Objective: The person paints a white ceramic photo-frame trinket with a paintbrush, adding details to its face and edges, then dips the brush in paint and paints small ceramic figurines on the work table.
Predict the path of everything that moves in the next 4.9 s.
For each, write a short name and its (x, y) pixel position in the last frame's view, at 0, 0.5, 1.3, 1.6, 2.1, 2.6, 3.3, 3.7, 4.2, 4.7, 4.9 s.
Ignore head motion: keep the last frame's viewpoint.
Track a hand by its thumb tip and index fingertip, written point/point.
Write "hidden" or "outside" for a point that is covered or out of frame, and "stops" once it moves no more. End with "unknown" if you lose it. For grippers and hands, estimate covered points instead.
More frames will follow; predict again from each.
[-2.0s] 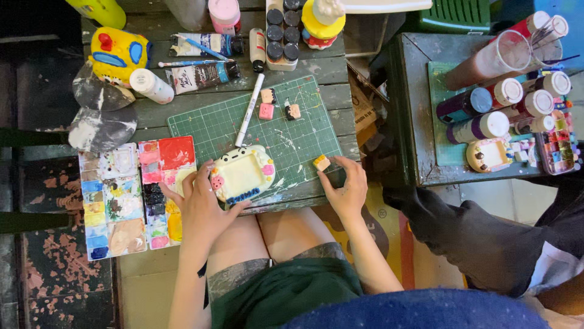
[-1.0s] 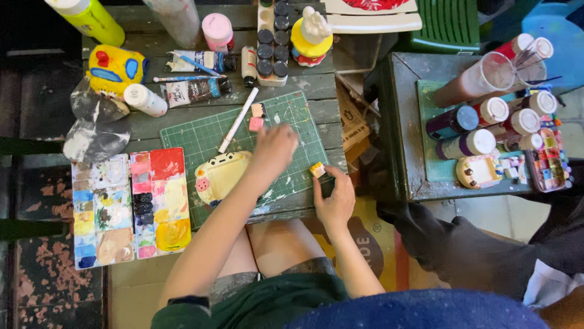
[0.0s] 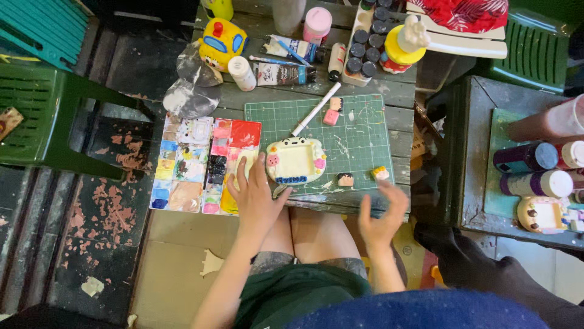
small red paint jar: hidden hidden hidden hidden hidden hidden hidden hidden hidden (329, 121) (318, 238)
left hand: (289, 190)/(261, 156) (306, 208)/(265, 176) (311, 199)/(299, 169) (321, 195)/(318, 164) (308, 181)/(315, 168) (360, 61)/(365, 32) (358, 29)/(358, 18) (358, 51)/(350, 34) (360, 50)/(358, 24) (324, 115)/(321, 87) (324, 243)/(321, 220)
right hand: (367, 194)/(381, 186) (312, 206)/(331, 182) (324, 206)/(318, 184) (310, 222)/(321, 190) (371, 195)/(383, 180) (363, 197)/(367, 190) (351, 207)/(354, 202) (350, 205)/(352, 201) (353, 202)/(354, 198) (368, 205)/(371, 200) (344, 232)/(338, 224)

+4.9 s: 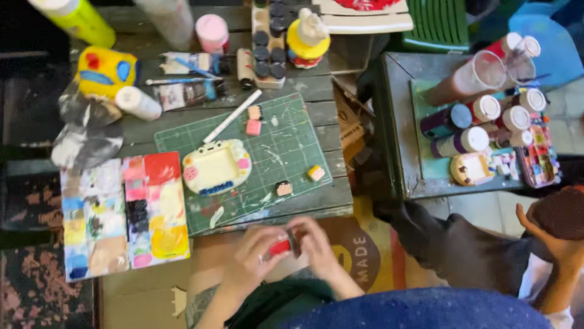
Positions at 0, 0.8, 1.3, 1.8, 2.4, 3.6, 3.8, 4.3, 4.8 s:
small red paint jar: (280, 247) (261, 249) (265, 244) (259, 246) (265, 200) (282, 163) stops
black paint jar lid: (294, 242) (271, 249) (278, 242) (293, 193) (308, 141) (319, 151) stops
left hand: (285, 251)/(275, 231) (259, 236)/(265, 245) (273, 251)/(263, 236) (251, 242)/(263, 237) (269, 212)/(256, 193) (174, 34)/(176, 31) outside outside outside
right hand: (304, 233)/(297, 227) (269, 249)/(270, 236) (279, 246)/(277, 224) (294, 243)/(292, 231) (312, 152)/(313, 132) (316, 181)/(326, 170) (322, 180)/(330, 172) stops

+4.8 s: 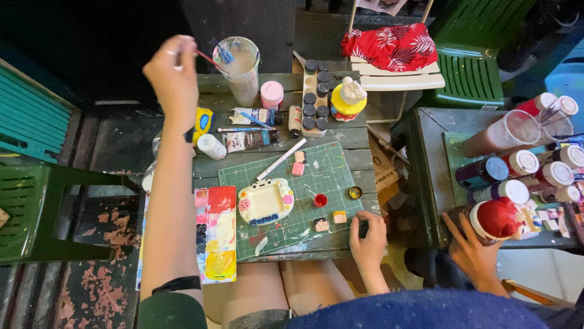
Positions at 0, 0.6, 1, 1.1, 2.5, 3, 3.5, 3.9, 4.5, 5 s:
small red paint jar: (320, 200) (320, 200) (320, 200) (320, 200) (318, 205) (316, 207) (312, 208) stops
thin red paintbrush: (209, 59) (222, 40) (205, 42) (203, 44) (341, 201) (362, 220) (383, 214) (371, 238) (375, 246) (384, 251)
left hand: (189, 31)/(191, 29) (213, 28)/(212, 24) (190, 37)/(187, 36) (186, 40)/(182, 38) (316, 214)/(306, 187) (316, 215)/(304, 191) (315, 218)/(299, 195) (312, 223)/(306, 209) (308, 220)/(304, 207) (314, 225)/(295, 204)
right hand: (356, 220)/(360, 214) (355, 222)/(359, 217) (356, 222)/(359, 217) (356, 222)/(360, 217) (331, 202)/(334, 199) (345, 215)/(346, 212) (392, 212)/(384, 211) (364, 232)/(364, 230) (369, 241)/(368, 238) (368, 245)/(366, 238)

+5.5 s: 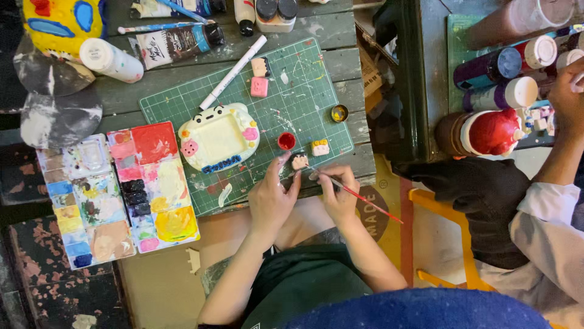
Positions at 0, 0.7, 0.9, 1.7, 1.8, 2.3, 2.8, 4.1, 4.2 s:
small red paint jar: (287, 141) (287, 141) (287, 141) (287, 141) (287, 141) (287, 141) (287, 141) (296, 146) (298, 150)
thin red paintbrush: (356, 195) (359, 204) (361, 202) (361, 203) (361, 203) (362, 201) (363, 200) (351, 156) (349, 165)
left hand: (299, 174)/(283, 158) (307, 180)/(287, 161) (307, 180)/(286, 162) (308, 181)/(286, 163) (308, 181)/(288, 162) (307, 180)/(287, 163) (307, 180)/(285, 163) (321, 186)/(303, 154) (318, 190)/(303, 159)
right hand: (322, 174)/(326, 172) (327, 179)/(324, 178) (327, 179)/(323, 177) (328, 178)/(323, 177) (327, 178)/(324, 176) (327, 178)/(323, 177) (329, 178)/(326, 178) (318, 146)/(323, 143) (315, 153)/(322, 146)

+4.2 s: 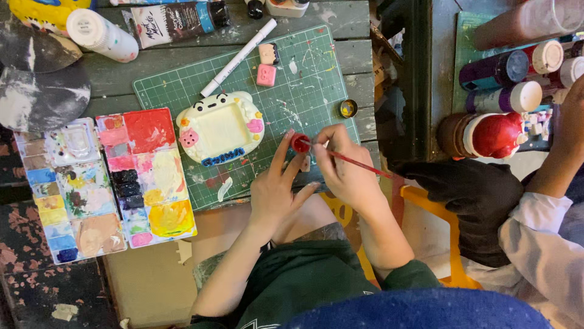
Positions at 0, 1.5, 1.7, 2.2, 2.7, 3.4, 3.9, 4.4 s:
thin red paintbrush: (351, 161) (350, 180) (355, 187) (366, 159) (373, 173) (369, 169) stops
left hand: (317, 185)/(303, 152) (314, 179)/(304, 154) (315, 179)/(305, 151) (316, 179)/(306, 151) (309, 182)/(294, 155) (305, 177)/(292, 156) stops
right hand: (317, 147)/(324, 140) (321, 156)/(333, 160) (322, 156)/(339, 159) (332, 140)/(346, 144) (342, 162)/(347, 163) (338, 161)/(335, 165) stops

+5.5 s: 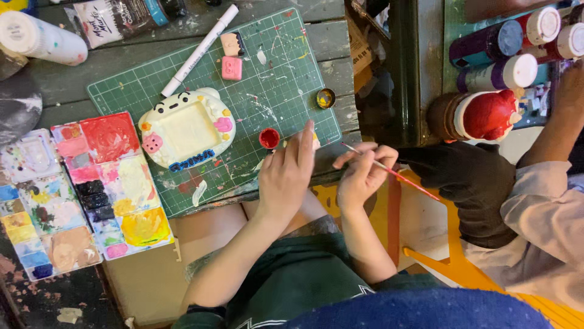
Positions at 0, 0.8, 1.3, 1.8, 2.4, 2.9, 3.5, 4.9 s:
small yellow-haired square figurine: (316, 141) (251, 179) stops
thin red paintbrush: (393, 173) (325, 196) (326, 197) stops
left hand: (308, 150)/(306, 121) (263, 184)/(241, 171) stops
right hand: (369, 151)/(373, 155) (285, 182)/(297, 180) (286, 183)/(297, 182) (287, 182)/(298, 181) (286, 185)/(298, 183) (288, 184)/(299, 183) (288, 184)/(299, 183) (293, 184)/(304, 183)

